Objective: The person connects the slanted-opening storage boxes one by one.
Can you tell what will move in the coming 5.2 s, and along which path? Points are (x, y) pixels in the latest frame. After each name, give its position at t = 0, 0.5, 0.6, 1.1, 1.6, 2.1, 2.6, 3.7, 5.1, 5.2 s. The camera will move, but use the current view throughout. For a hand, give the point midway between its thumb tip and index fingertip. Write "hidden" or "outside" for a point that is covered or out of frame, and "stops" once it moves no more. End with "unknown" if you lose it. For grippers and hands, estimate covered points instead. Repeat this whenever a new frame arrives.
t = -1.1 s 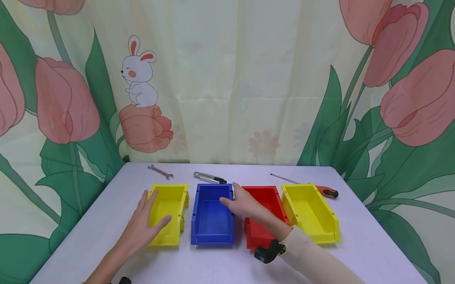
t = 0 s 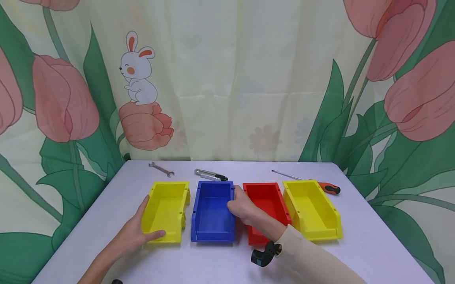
blue storage bin: (213, 212) (213, 213) (212, 212) (208, 204) (203, 199) stops
right hand: (230, 196) (231, 195) (231, 194) (227, 187) (224, 182) stops

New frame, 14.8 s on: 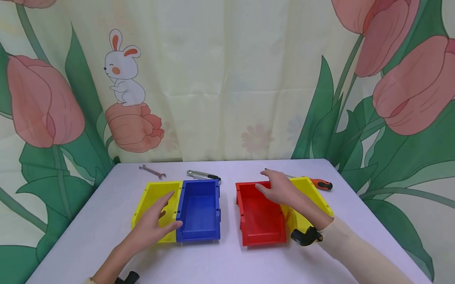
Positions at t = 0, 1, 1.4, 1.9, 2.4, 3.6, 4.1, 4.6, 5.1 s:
red storage bin: (261, 213) (261, 214) (261, 213) (259, 211) (251, 205) (243, 197) stops
left hand: (179, 207) (186, 213) stops
right hand: (261, 182) (272, 195) (271, 195) (271, 192) (261, 186) (255, 179) stops

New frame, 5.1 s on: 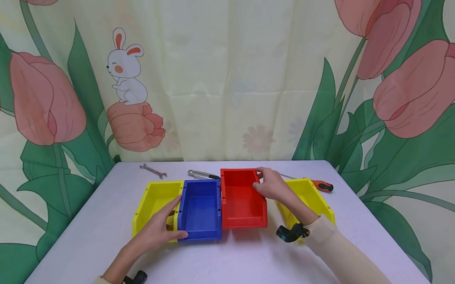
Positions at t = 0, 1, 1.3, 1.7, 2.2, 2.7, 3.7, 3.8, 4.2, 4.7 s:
right hand: (255, 180) (254, 179) (244, 177) (224, 188) (221, 188) (221, 189) (220, 192) unknown

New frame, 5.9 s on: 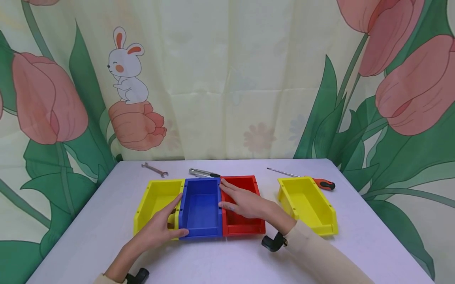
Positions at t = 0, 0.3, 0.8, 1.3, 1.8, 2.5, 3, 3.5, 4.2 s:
yellow storage bin: (307, 206) (307, 206) (307, 206) (307, 206) (307, 206) (307, 207) (303, 202) (295, 196) (287, 193)

